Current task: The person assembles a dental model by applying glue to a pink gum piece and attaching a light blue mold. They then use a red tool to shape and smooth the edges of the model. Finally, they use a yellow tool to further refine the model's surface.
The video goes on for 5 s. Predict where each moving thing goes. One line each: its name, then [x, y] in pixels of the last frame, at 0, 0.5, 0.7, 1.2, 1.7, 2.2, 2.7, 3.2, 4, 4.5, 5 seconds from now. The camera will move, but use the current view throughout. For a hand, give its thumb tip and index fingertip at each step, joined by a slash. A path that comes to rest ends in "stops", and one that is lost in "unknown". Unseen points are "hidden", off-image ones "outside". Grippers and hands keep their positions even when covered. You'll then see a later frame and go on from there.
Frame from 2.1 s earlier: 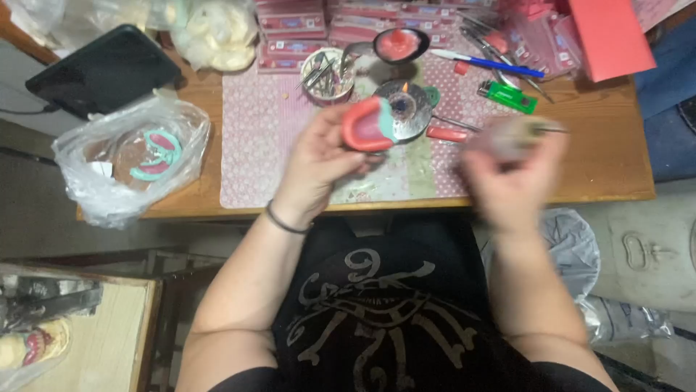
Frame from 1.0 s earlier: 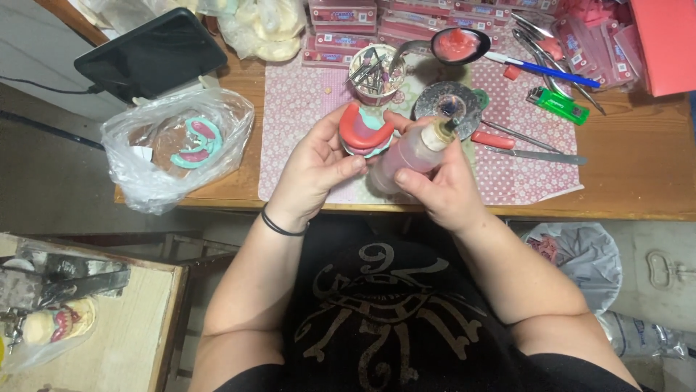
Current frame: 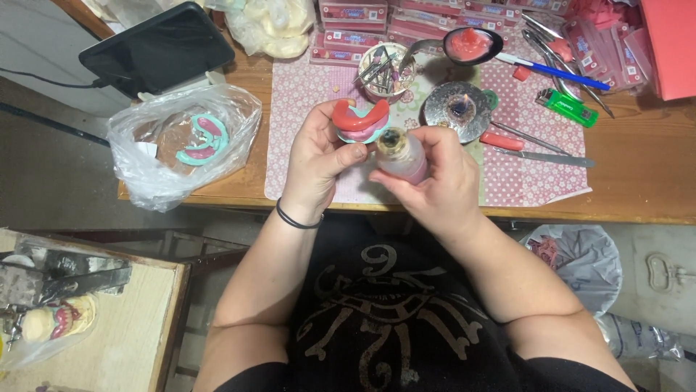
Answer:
teal dental model with red wax rim: [361, 120] [358, 121] [358, 122] [357, 122] [353, 122] [345, 116] [343, 117] [330, 117] stops
squeeze bottle torch with pink liquid: [400, 156] [401, 158] [410, 150] [406, 151] [425, 149] [397, 158] [419, 153] [402, 161] [382, 158] stops
left hand: [366, 145]/[349, 102] [358, 147]/[348, 102] [358, 149]/[352, 104] [354, 148]/[349, 103] [347, 149]/[347, 103] [342, 144]/[339, 99] [337, 145]/[338, 99] [357, 143]/[302, 93] [364, 129]/[304, 96] stops
right hand: [375, 172]/[416, 139] [376, 174]/[416, 141] [387, 165]/[425, 136] [383, 168]/[419, 135] [404, 169]/[440, 129] [380, 177]/[415, 128] [398, 172]/[439, 126] [383, 183]/[425, 129] [364, 175]/[399, 132] [364, 174]/[397, 135] [369, 174]/[403, 137]

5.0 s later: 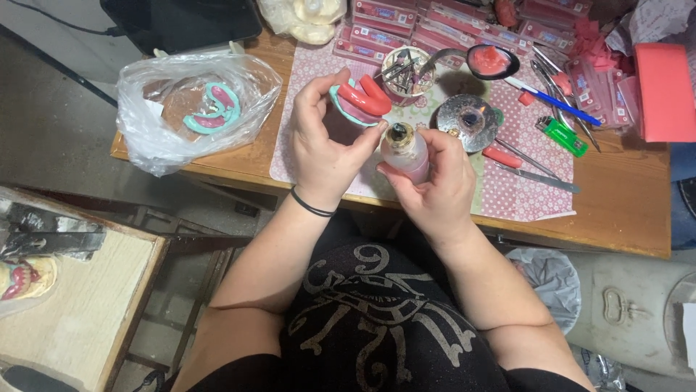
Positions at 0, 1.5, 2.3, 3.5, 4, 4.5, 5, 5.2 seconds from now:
teal dental model with red wax rim: [361, 101] [339, 99] [266, 103] [302, 102] [336, 118] [328, 114] stops
squeeze bottle torch with pink liquid: [405, 152] [605, 173] [619, 175] stops
left hand: [383, 122]/[334, 81] [354, 121]/[330, 79] [250, 113]/[261, 83] [305, 134]/[303, 78] [332, 131]/[324, 106] [317, 133]/[328, 127] [312, 131]/[329, 126] [310, 131]/[329, 126]
right hand: [382, 167]/[422, 136] [599, 176]/[667, 162] [323, 188]/[367, 118] [340, 252]/[371, 236] [362, 125]/[363, 121] [348, 136]/[339, 118] [349, 136]/[340, 120] [361, 135]/[342, 118]

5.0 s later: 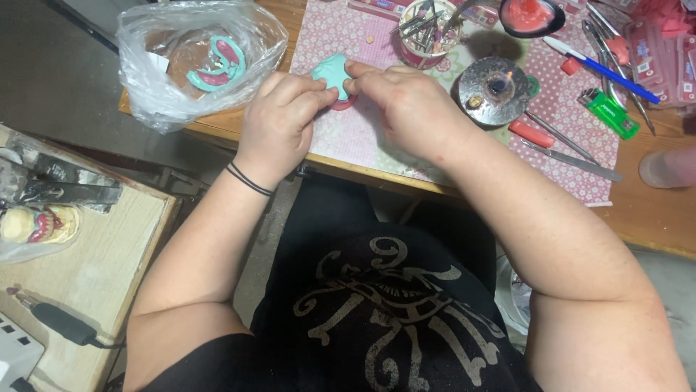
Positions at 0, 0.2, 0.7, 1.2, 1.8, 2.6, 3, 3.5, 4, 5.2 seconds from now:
teal horseshoe dental model with pink base: [217, 64] [217, 64] [217, 64] [217, 64] [217, 64] [217, 64] [220, 59] [329, 118] [437, 134] [465, 136]
red wax strip: [531, 134] [531, 134] [531, 134] [531, 134] [531, 134] [531, 133] [532, 132] [541, 139] [495, 150] [417, 144]
left hand: [316, 98]/[333, 93] [313, 98]/[333, 93] [314, 99]/[332, 95] [312, 99]/[332, 92] [318, 99]/[338, 93] [227, 80]/[193, 39] [218, 82]/[198, 53] [315, 123]/[303, 103] [411, 164]/[407, 134] [412, 152]/[418, 133]
right hand: [355, 105]/[347, 87] [369, 105]/[349, 85] [363, 105]/[347, 80] [377, 87]/[347, 60] [363, 95]/[346, 75] [524, 139]/[511, 121] [550, 145]/[557, 136] [549, 140]/[562, 140] [508, 156]/[515, 153] [429, 147]/[426, 136]

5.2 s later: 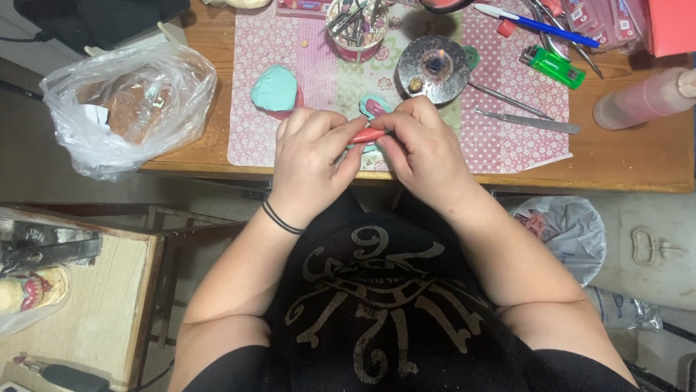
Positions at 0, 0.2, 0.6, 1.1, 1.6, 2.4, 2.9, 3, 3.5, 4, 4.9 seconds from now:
red wax strip: [368, 135] [363, 137] [366, 137] [368, 136] [371, 136] [455, 147] [453, 136] [453, 133] [457, 128] [458, 127] [451, 136]
metal scalpel: [532, 122] [532, 122] [532, 122] [532, 122] [532, 122] [515, 110] [522, 128] [523, 131] [521, 148] [489, 148] [495, 145]
left hand: [364, 144]/[364, 125] [352, 150]/[357, 122] [353, 146]/[359, 131] [353, 143]/[360, 131] [354, 143]/[359, 133] [448, 137]/[437, 142] [441, 142]/[419, 148] [444, 145]/[421, 146] [448, 135]/[431, 139] [451, 133]/[436, 139] [452, 136]/[441, 139]
right hand: [380, 135]/[374, 125] [380, 135]/[375, 126] [379, 136]/[375, 128] [379, 137]/[376, 127] [380, 137]/[377, 128] [536, 125]/[535, 117] [536, 136]/[540, 128] [537, 137]/[543, 131] [506, 171]/[505, 140] [479, 180]/[470, 151] [488, 171]/[477, 157]

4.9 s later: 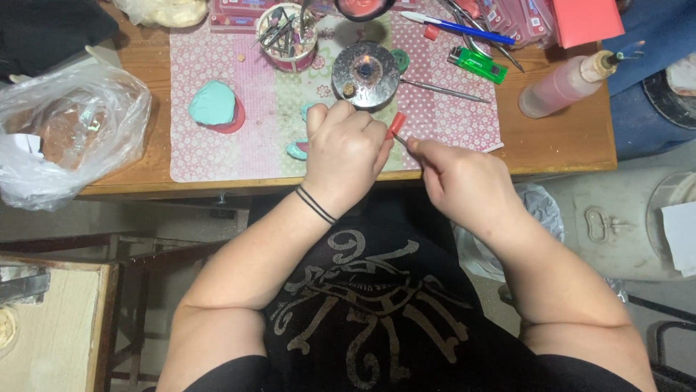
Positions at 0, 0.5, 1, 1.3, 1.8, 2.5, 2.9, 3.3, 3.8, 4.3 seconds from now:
red wax strip: [388, 136] hidden hidden hidden [385, 135] [390, 137] [382, 137] [381, 138] [379, 138] [363, 139]
short red wax piece: [398, 122] [398, 122] [436, 110] [414, 130] hidden hidden hidden hidden hidden hidden
metal scalpel: [400, 138] [444, 128] [478, 122] stops
left hand: [388, 136]/[379, 139] [380, 137]/[376, 133] [387, 129]/[385, 131] [401, 141]/[396, 121] [389, 138]/[388, 119] [400, 138]/[392, 128] [387, 146]/[387, 127] [388, 140]/[386, 129] [384, 142]/[377, 127] [370, 143]/[360, 132]
right hand: [426, 166]/[417, 153] [464, 133]/[473, 129] [430, 115]/[428, 104] [413, 136]/[415, 129] [387, 134]/[379, 128] [390, 130]/[381, 143] [389, 131]/[381, 136] [389, 132]/[379, 137] [383, 140]/[384, 127] [367, 139]/[364, 132]

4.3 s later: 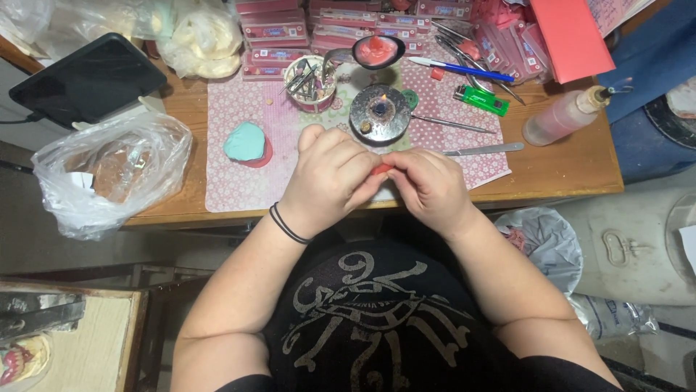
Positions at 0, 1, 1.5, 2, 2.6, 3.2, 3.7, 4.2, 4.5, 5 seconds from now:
teal horseshoe dental model with pink base: [324, 168] [324, 168] [324, 168] [326, 157] [330, 156] [330, 163] [332, 165] [325, 146] stops
red wax strip: [382, 169] [383, 132] [332, 175] [333, 176] [332, 176] [317, 167] [321, 155] [324, 149] stops
short red wax piece: hidden [390, 162] hidden hidden hidden [399, 160] [388, 163] [342, 172] [339, 170] [347, 165]
left hand: [389, 172]/[379, 162] [330, 195]/[310, 158] [333, 180]/[329, 169] [332, 178]/[328, 173] [332, 178]/[328, 174] [315, 182]/[322, 129] [336, 193]/[326, 119] [344, 179]/[338, 161] [342, 174]/[336, 159] [352, 170]/[345, 154]
right hand: [385, 168]/[382, 162] [386, 138]/[384, 123] [340, 178]/[339, 169] [346, 178]/[344, 172] [347, 175]/[344, 175] [401, 171]/[403, 151] [386, 167]/[385, 156] [344, 171]/[340, 162] [345, 169]/[341, 161] [351, 164]/[346, 151]

